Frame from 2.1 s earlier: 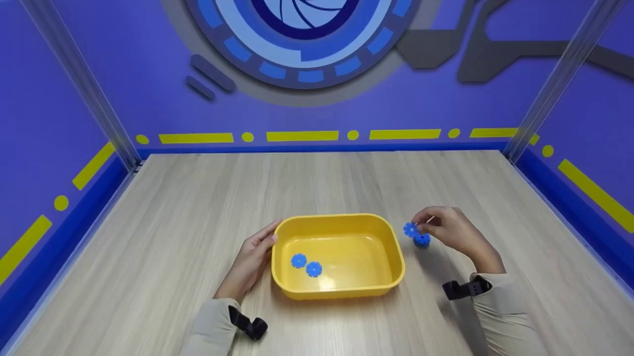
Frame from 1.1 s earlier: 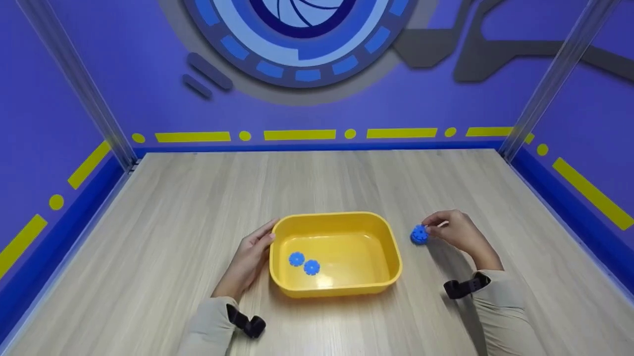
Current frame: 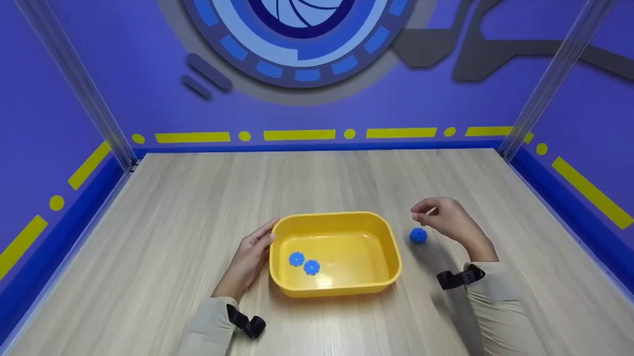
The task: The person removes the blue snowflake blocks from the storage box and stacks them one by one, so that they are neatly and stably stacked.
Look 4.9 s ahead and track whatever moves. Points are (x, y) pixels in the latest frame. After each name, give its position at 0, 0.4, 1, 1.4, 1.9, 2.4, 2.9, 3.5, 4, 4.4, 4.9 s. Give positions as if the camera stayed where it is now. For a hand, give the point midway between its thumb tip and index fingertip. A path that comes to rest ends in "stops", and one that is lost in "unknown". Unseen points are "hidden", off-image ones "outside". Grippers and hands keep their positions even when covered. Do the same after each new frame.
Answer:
blue snowflake block: (311, 267) (311, 267) (311, 267) (311, 267) (311, 267) (314, 267) (315, 262) (323, 255) (335, 244) (346, 237) (362, 231)
right hand: (416, 218) (390, 213) (346, 224) (326, 238) (313, 265) (317, 268) (320, 261) (330, 252) (338, 242) (351, 236) (368, 229)

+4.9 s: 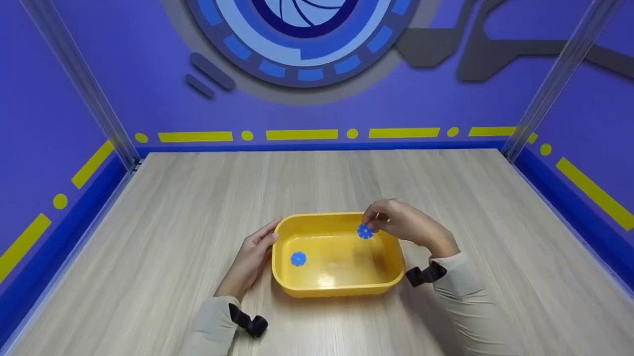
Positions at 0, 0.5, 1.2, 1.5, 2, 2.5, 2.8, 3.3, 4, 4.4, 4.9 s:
blue snowflake block: (365, 231) (383, 229) (403, 228) (413, 228) (421, 230) (422, 233) stops
right hand: (370, 229) (389, 228) (410, 227) (418, 226) (427, 227) (430, 230) (430, 229) (418, 225) (383, 220) (353, 226) (323, 241)

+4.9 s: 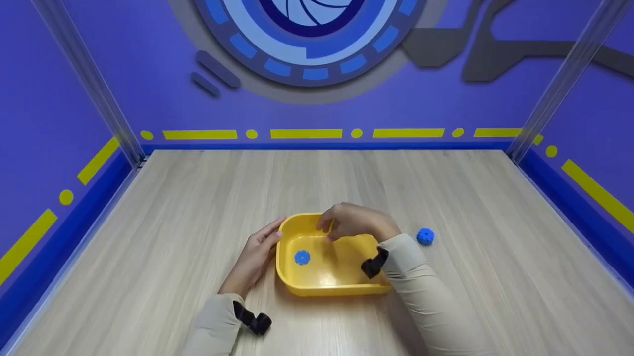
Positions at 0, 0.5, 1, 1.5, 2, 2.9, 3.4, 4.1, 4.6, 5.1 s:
blue snowflake block: (302, 257) (302, 257) (304, 261) (306, 259) (316, 257) (340, 244) (360, 233) (390, 226) (409, 228) (420, 230)
right hand: (326, 240) (310, 255) (309, 262) (314, 260) (321, 257) (344, 243) (363, 233) (395, 228) (414, 228) (426, 229)

